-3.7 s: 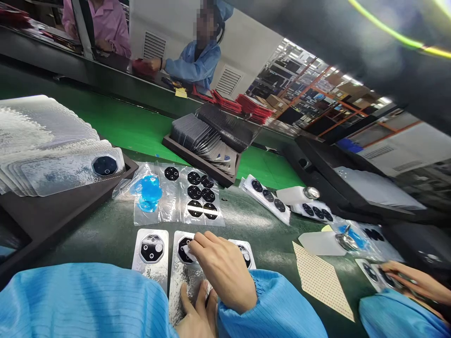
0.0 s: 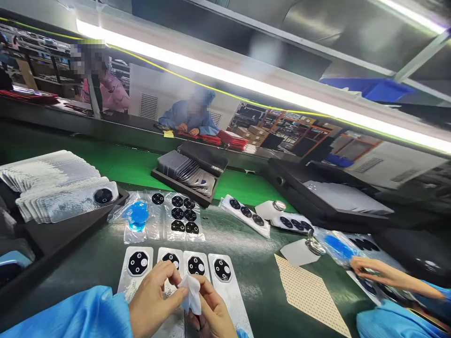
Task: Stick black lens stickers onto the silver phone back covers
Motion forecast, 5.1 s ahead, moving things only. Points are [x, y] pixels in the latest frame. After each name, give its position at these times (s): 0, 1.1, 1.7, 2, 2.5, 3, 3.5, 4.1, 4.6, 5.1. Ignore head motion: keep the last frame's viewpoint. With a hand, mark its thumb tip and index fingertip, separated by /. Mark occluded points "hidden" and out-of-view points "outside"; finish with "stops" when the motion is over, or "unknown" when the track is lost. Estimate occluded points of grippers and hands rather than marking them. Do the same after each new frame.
white wiping cloth: [192, 293] [163, 328] [145, 271] [142, 270] [142, 271] [142, 270] [142, 271] [143, 271] [141, 265] [138, 266]
left hand: [182, 286]/[178, 291] [167, 334]/outside [131, 315]/[139, 302] [130, 315]/[138, 303] [132, 313]/[139, 303] [131, 314]/[138, 305] [132, 315]/[138, 306] [132, 316]/[139, 305] [131, 316]/[137, 309] [130, 313]/[134, 311]
right hand: [194, 291]/[187, 282] outside/[152, 320] [154, 273]/[148, 271] [148, 268]/[146, 272] [148, 268]/[145, 273] [150, 268]/[146, 273] [151, 268]/[146, 272] [151, 270]/[146, 271] [150, 268]/[144, 265] [149, 269]/[142, 268]

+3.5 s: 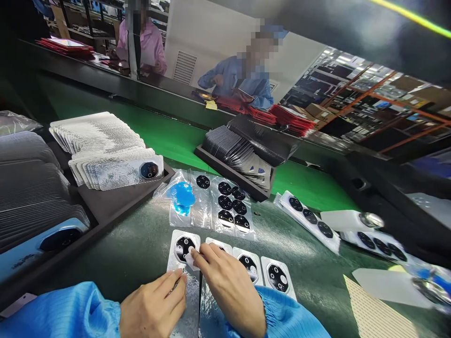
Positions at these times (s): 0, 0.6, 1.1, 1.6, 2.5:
white wiping cloth: [190, 257] [191, 257] [187, 249] stops
right hand: [200, 257]/[194, 259] [200, 258]/[194, 258] [197, 254]/[192, 251] [196, 255]/[190, 254] [193, 248]/[190, 254]

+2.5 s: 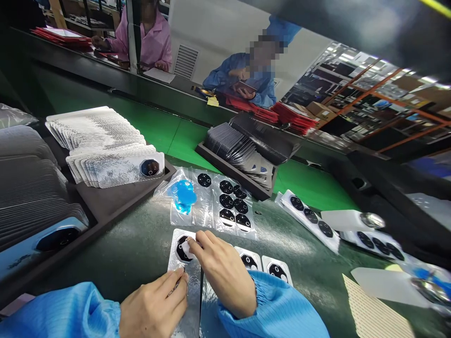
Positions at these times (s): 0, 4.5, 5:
white wiping cloth: [187, 247] [309, 238] [309, 238]

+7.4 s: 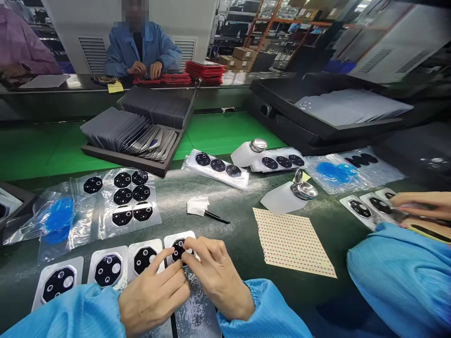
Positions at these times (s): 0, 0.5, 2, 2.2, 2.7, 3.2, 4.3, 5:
small black stick tool: [189, 252] hidden hidden hidden [194, 249] [206, 228] [207, 232] [179, 244]
left hand: [182, 283]/[183, 289] [183, 284]/[182, 291] [182, 282]/[182, 288] [182, 281]/[182, 287] [182, 281]/[182, 288] [179, 284]/[178, 289] [173, 278]/[174, 283] [173, 279]/[177, 276]
right hand: [191, 257]/[183, 258] [190, 255]/[182, 257] [189, 255]/[184, 259] [189, 256]/[183, 259] [198, 244]/[191, 249] [210, 239]/[206, 229] [205, 235]/[202, 234] [180, 249]/[175, 253]

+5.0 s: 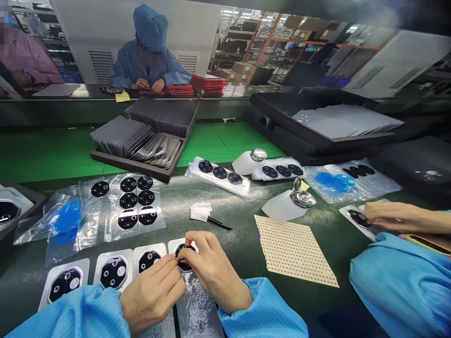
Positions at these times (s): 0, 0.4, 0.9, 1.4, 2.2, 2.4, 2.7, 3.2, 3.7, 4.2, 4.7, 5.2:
small black stick tool: [185, 248] hidden hidden hidden hidden hidden hidden [213, 236] [210, 242] [209, 240] [205, 234] [150, 274]
left hand: [178, 282]/[182, 280] [178, 280]/[181, 282] [177, 279]/[181, 282] [178, 280]/[182, 282] [177, 279]/[182, 280] [177, 279]/[182, 279] [178, 279]/[182, 280] [177, 277]/[180, 283] [149, 330]/[157, 327] [136, 308]/[149, 303] [140, 306]/[150, 302] [144, 307]/[150, 303]
right hand: [185, 253]/[180, 256] [186, 249]/[181, 254] [186, 247]/[182, 254] [185, 250]/[182, 256] [184, 253]/[182, 257] [183, 255]/[183, 259] [187, 249]/[183, 253] [215, 234]/[209, 233] [209, 234]/[208, 245] [206, 231]/[206, 238] [200, 236]/[197, 229] [155, 273]/[147, 280]

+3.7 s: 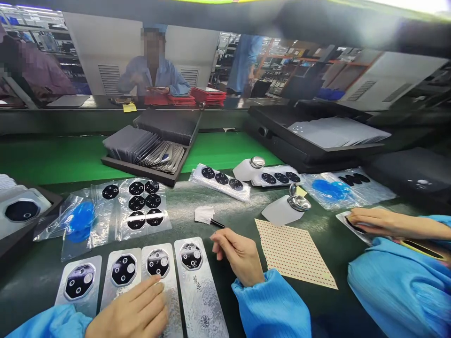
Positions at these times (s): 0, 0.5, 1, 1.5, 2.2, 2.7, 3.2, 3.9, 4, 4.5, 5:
small black stick tool: [215, 241] [214, 239] [210, 234] [159, 270] [161, 270] [160, 269] [181, 255] [183, 256] [182, 256] [177, 253] [150, 264]
left hand: [162, 315]/[168, 316] [149, 297]/[159, 296] [151, 298]/[159, 296] [154, 299]/[159, 297] [155, 296]/[158, 296] [154, 296]/[159, 295] [154, 296]/[159, 295] [142, 296]/[149, 293] [143, 295]/[150, 293] [145, 293]/[151, 290] [145, 291]/[151, 288]
right hand: [214, 233]/[213, 244] [211, 231]/[211, 237] [206, 235]/[203, 229] [165, 269]/[157, 275] [164, 266]/[158, 272] [164, 266]/[159, 274] [172, 251]/[166, 256] [180, 245]/[184, 256] [180, 248]/[184, 265] [171, 252]/[173, 257] [157, 258]/[151, 265]

